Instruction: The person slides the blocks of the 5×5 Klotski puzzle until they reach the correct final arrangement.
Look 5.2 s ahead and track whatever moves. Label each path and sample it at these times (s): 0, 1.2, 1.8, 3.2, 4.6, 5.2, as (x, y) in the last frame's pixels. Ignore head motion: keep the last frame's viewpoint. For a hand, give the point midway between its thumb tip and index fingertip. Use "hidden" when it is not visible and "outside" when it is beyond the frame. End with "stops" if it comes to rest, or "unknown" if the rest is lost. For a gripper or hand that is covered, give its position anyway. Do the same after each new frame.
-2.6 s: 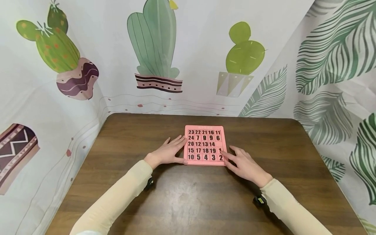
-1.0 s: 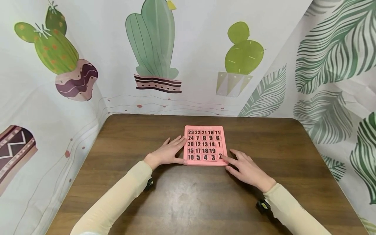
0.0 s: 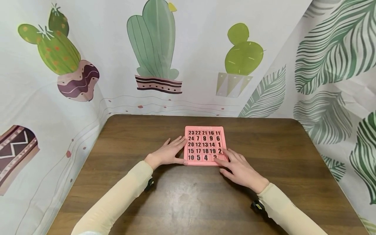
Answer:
pink tile number 10: (191, 158) (191, 158) (191, 158) (192, 158) hidden (199, 158)
right hand: (219, 166) (211, 165) (208, 164) (194, 163) (194, 157) (194, 164)

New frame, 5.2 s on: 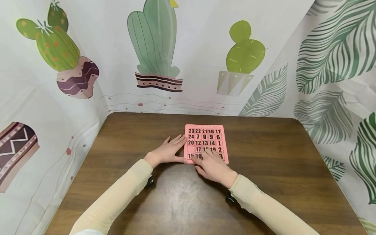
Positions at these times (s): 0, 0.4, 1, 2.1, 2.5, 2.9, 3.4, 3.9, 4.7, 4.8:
right hand: (194, 163) (194, 150) (194, 152) (193, 141) (194, 142) (194, 147) (194, 141) (193, 139) (198, 138) (199, 137)

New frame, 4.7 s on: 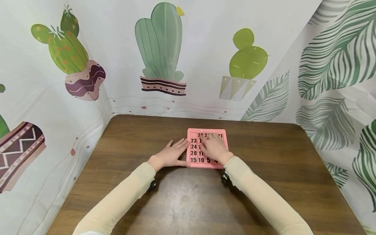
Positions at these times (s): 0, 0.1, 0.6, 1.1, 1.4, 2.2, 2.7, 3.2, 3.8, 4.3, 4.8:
right hand: (200, 141) (201, 140) (196, 140) (206, 139) (207, 140) (210, 140) (206, 139) (221, 140) (216, 140) (224, 147) (223, 143)

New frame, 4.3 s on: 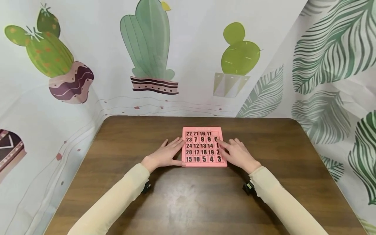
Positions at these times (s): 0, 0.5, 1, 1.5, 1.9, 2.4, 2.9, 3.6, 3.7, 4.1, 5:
pink tile number 3: (219, 159) (219, 159) (219, 159) (219, 159) (219, 159) (219, 159) (219, 159) (219, 159) (219, 159) (219, 159) (218, 152)
right hand: (219, 146) (218, 141) (220, 144) (222, 151) (221, 146) (222, 152) (223, 157) (222, 154) (222, 156) (225, 166) (217, 163)

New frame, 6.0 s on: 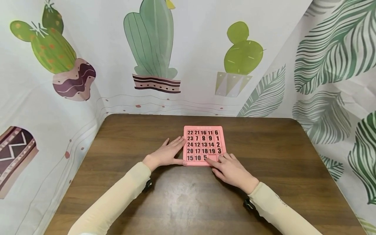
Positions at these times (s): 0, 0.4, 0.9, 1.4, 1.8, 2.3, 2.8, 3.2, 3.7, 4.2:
right hand: (211, 165) (217, 165) (204, 165) (210, 165) (198, 165) (201, 164) (194, 158) (192, 159) (193, 156) (193, 163)

